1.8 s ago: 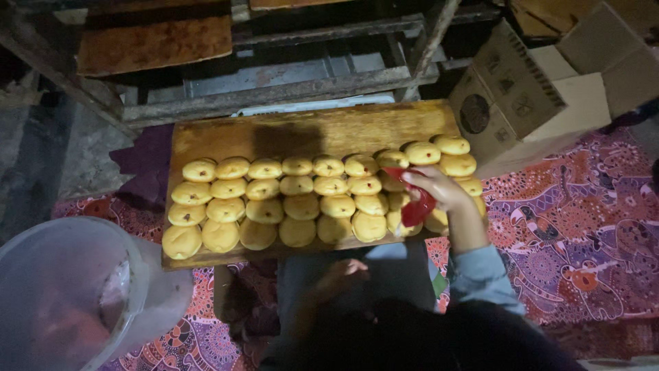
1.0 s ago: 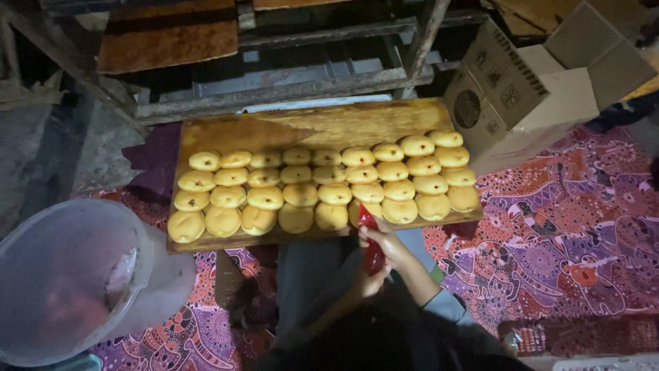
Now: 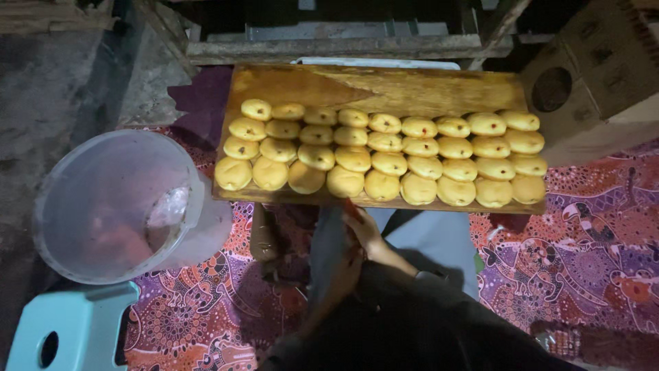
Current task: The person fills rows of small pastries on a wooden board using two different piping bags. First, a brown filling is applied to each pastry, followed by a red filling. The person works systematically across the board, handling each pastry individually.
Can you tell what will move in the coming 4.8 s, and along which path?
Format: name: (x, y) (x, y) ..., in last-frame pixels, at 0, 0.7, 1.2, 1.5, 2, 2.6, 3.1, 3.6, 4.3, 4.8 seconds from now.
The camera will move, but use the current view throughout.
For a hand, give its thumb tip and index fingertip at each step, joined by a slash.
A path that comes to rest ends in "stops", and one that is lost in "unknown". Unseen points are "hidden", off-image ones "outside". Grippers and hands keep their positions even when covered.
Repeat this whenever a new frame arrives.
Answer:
red piping bag: (351, 223) (352, 227) (356, 226) (364, 216) (373, 210) (378, 203) (378, 208) (377, 210) (380, 203) (372, 191)
left hand: (361, 251)/(360, 246) (344, 239)/(356, 249) (357, 243)/(357, 238) (367, 239)/(371, 234) (385, 241)/(376, 212) (394, 244)/(381, 216) (394, 242)/(379, 213) (387, 237)/(375, 211) (383, 216)/(388, 227) (382, 221)/(376, 219)
right hand: (344, 216)/(345, 217) (348, 197)/(346, 206) (353, 211)/(353, 207) (354, 205)/(354, 197) (361, 203)/(361, 182) (358, 179)/(357, 179) (355, 172)/(363, 171) (361, 169)/(360, 172) (373, 191)/(365, 182) (361, 195)/(363, 174)

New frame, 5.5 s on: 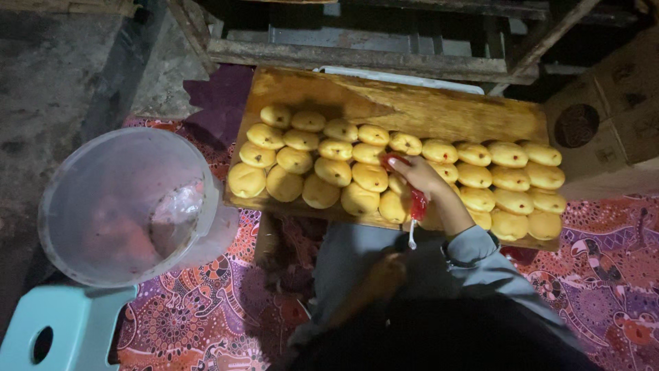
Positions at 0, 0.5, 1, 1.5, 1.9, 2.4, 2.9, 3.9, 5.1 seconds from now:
red piping bag: (410, 189) (406, 183) (400, 190) (404, 186) (414, 202) (416, 198) (409, 174) (407, 172) (403, 168)
left hand: (403, 268)/(403, 253) (398, 265)/(400, 255) (396, 263)/(400, 254) (395, 255)/(396, 244) (400, 223)/(395, 210) (408, 244)/(406, 228) (400, 252)/(404, 235) (391, 255)/(397, 247) (391, 254)/(399, 245)
right hand: (390, 162)/(385, 163) (385, 152)/(383, 152) (376, 152)/(381, 162) (389, 160)/(387, 162) (428, 169)/(415, 180) (410, 168)/(401, 166) (384, 133)/(391, 144) (375, 142)/(381, 140) (381, 139)/(380, 136)

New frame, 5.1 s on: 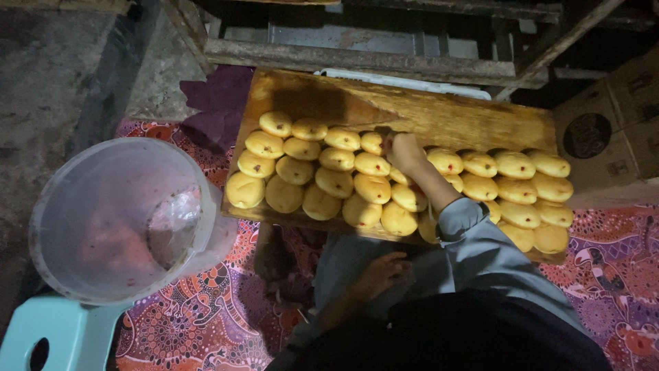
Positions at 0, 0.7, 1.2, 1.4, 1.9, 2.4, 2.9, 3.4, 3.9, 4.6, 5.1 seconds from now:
red piping bag: (410, 177) (446, 217) (470, 244) (503, 251) (557, 282) (611, 304) (590, 293) (596, 290) (547, 268) (366, 222) (326, 226)
left hand: (397, 265)/(404, 255) (415, 245)/(421, 236) (462, 278)/(457, 293) (473, 282)/(465, 292) (550, 269)/(540, 282) (558, 297)/(553, 307) (556, 289)/(559, 294) (554, 306)/(542, 316) (512, 313)/(498, 320) (380, 287)/(379, 295) (364, 296)/(360, 291)
right hand: (388, 147)/(386, 144) (473, 189)/(452, 174) (482, 228)/(463, 223) (523, 237)/(502, 232) (571, 306)/(536, 266) (612, 306)/(593, 298) (555, 297)/(550, 268) (594, 317)/(568, 312) (563, 271)/(550, 293) (369, 218)/(369, 232) (321, 222)/(318, 224)

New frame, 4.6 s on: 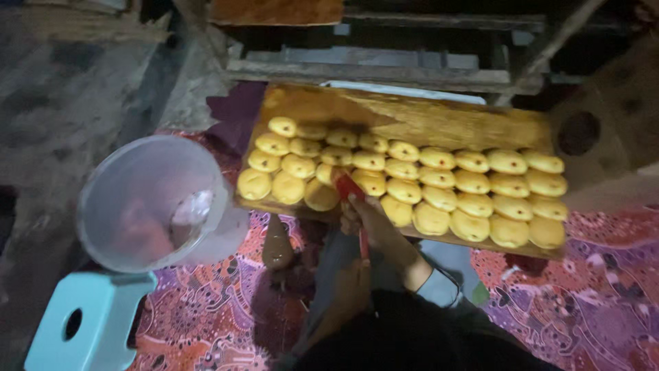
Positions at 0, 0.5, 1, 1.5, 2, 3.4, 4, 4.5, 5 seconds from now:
red piping bag: (352, 201) (319, 208) (307, 233) (293, 242) (286, 239) (321, 208) (298, 175) (307, 177) (321, 190)
left hand: (367, 262)/(367, 271) (356, 276)/(354, 274) (330, 280)/(332, 281) (307, 295)/(310, 299) (295, 283)/(299, 288) (285, 267)/(282, 265) (247, 288)/(231, 279) (253, 285)/(229, 274) (285, 254)/(282, 247)
right hand: (353, 195)/(354, 208) (311, 200)/(309, 203) (287, 211)/(288, 213) (282, 213)/(284, 218) (281, 200)/(282, 208) (300, 176)/(306, 175) (294, 170)/(300, 169) (302, 169)/(310, 173) (331, 171)/(314, 170)

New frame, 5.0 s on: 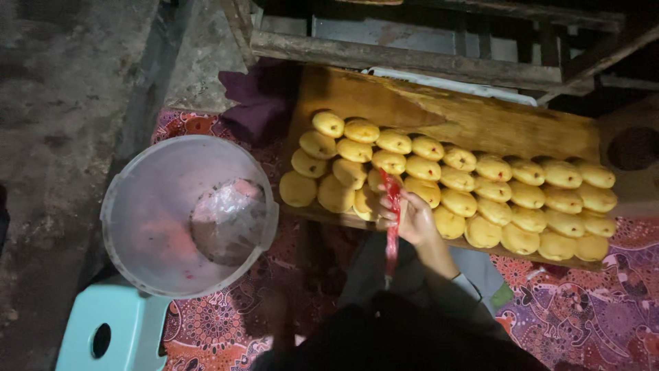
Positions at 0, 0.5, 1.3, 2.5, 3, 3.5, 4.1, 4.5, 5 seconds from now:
red piping bag: (392, 211) (399, 199) (393, 195) (370, 199) (369, 199) (371, 199) (380, 199) (385, 186) (380, 175)
left hand: (333, 266)/(327, 256) (382, 233)/(390, 241) (383, 255)/(383, 258) (368, 239)/(371, 246) (371, 238)/(374, 251) (372, 241)/(376, 255) (376, 242)/(381, 255) (382, 234)/(387, 241) (382, 214)/(387, 223)
right hand: (404, 191)/(383, 188) (416, 193)/(397, 187) (396, 185)/(393, 191) (361, 171)/(368, 180) (358, 170)/(363, 173) (359, 163)/(364, 170) (370, 160)/(372, 171) (374, 146)/(377, 157) (363, 137)/(364, 135)

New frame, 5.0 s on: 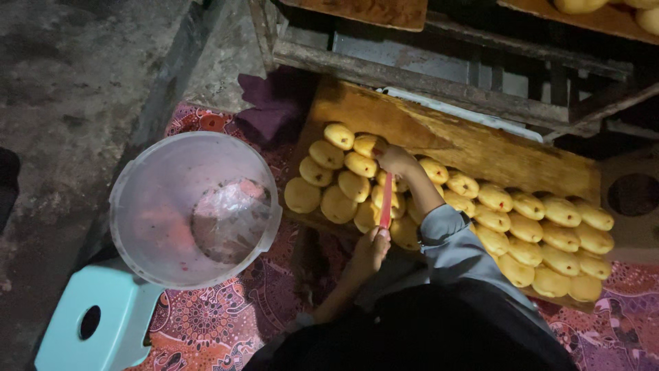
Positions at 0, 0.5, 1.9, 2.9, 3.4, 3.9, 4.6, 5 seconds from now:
red piping bag: (386, 193) (388, 187) (409, 178) (415, 188) (428, 186) (424, 193) stops
left hand: (385, 232)/(389, 241) (388, 223)/(392, 232) (396, 233)/(399, 241) (400, 214)/(405, 217) (407, 213)/(412, 205) (413, 228)/(417, 226) (399, 239)/(401, 251) (401, 251)/(398, 264)
right hand: (373, 154)/(374, 152) (376, 154)/(374, 148) (406, 226)/(393, 225) (411, 205)/(407, 205) (410, 209)/(405, 204) (425, 202)/(424, 201) (427, 210)/(420, 213) (426, 201)/(425, 203)

